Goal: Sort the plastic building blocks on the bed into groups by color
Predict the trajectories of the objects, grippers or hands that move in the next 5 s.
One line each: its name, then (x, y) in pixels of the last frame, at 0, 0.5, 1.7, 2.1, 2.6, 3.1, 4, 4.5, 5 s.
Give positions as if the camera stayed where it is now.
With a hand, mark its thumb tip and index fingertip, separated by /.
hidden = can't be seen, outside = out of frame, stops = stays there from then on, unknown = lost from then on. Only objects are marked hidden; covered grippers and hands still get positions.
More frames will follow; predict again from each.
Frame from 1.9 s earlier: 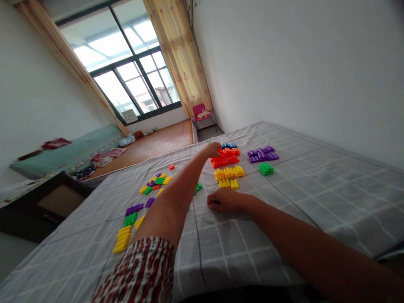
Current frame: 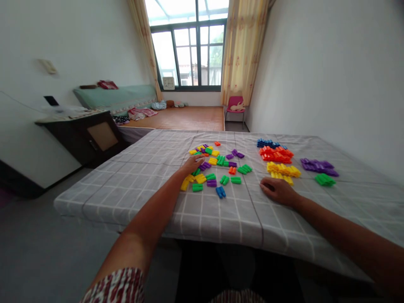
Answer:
yellow building block: (213, 161) (213, 161) (301, 180) (293, 181) (297, 181) stops
green building block: (221, 160) (221, 160) (221, 160) (221, 160) (221, 160) (218, 157) (225, 150) (329, 159) (338, 180)
left hand: (206, 160)/(206, 160) (193, 155)/(194, 158) (195, 157)/(195, 159) (195, 158)/(196, 160) (194, 159)/(197, 161) (194, 159)/(197, 162) (196, 159)/(196, 158) (190, 158)/(191, 159) (189, 158)/(189, 158)
right hand: (262, 187)/(264, 190) (216, 162)/(214, 159) (297, 183)/(290, 175) (298, 185)/(297, 183) (235, 166)/(232, 165) (216, 164)/(216, 155) (219, 154)/(223, 149) (321, 164)/(327, 162) (344, 179)/(342, 181)

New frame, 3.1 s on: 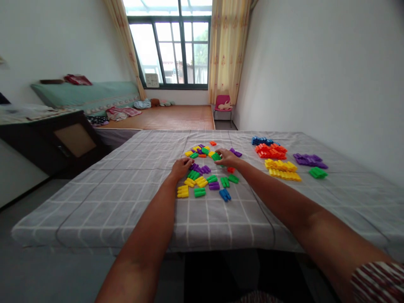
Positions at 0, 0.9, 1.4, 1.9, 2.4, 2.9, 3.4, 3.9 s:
green building block: (217, 157) (225, 149) (321, 152) (328, 171) (324, 172) (327, 175) stops
left hand: (192, 161)/(194, 163) (194, 160)/(194, 160) (187, 160)/(188, 160) (186, 160)/(185, 160) (185, 160)/(184, 159) (187, 160)/(186, 159) (189, 161)/(190, 160) (188, 162)/(190, 161)
right hand: (215, 164)/(215, 155) (220, 154)/(222, 148) (314, 157)/(319, 155) (332, 170)/(330, 171) (330, 174)/(328, 172) (348, 170)/(344, 168) (253, 167)/(248, 163) (232, 168)/(230, 166)

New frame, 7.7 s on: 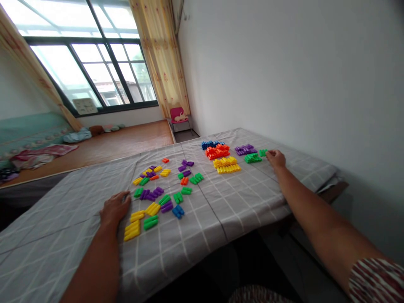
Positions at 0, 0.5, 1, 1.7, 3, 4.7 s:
green building block: (196, 178) (196, 178) (196, 178) (196, 178) (196, 178) (257, 163)

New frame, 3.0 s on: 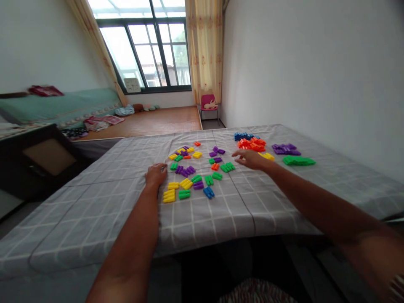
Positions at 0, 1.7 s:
green building block: (227, 167) (298, 166)
right hand: (236, 160)/(233, 158) (291, 169)/(301, 168)

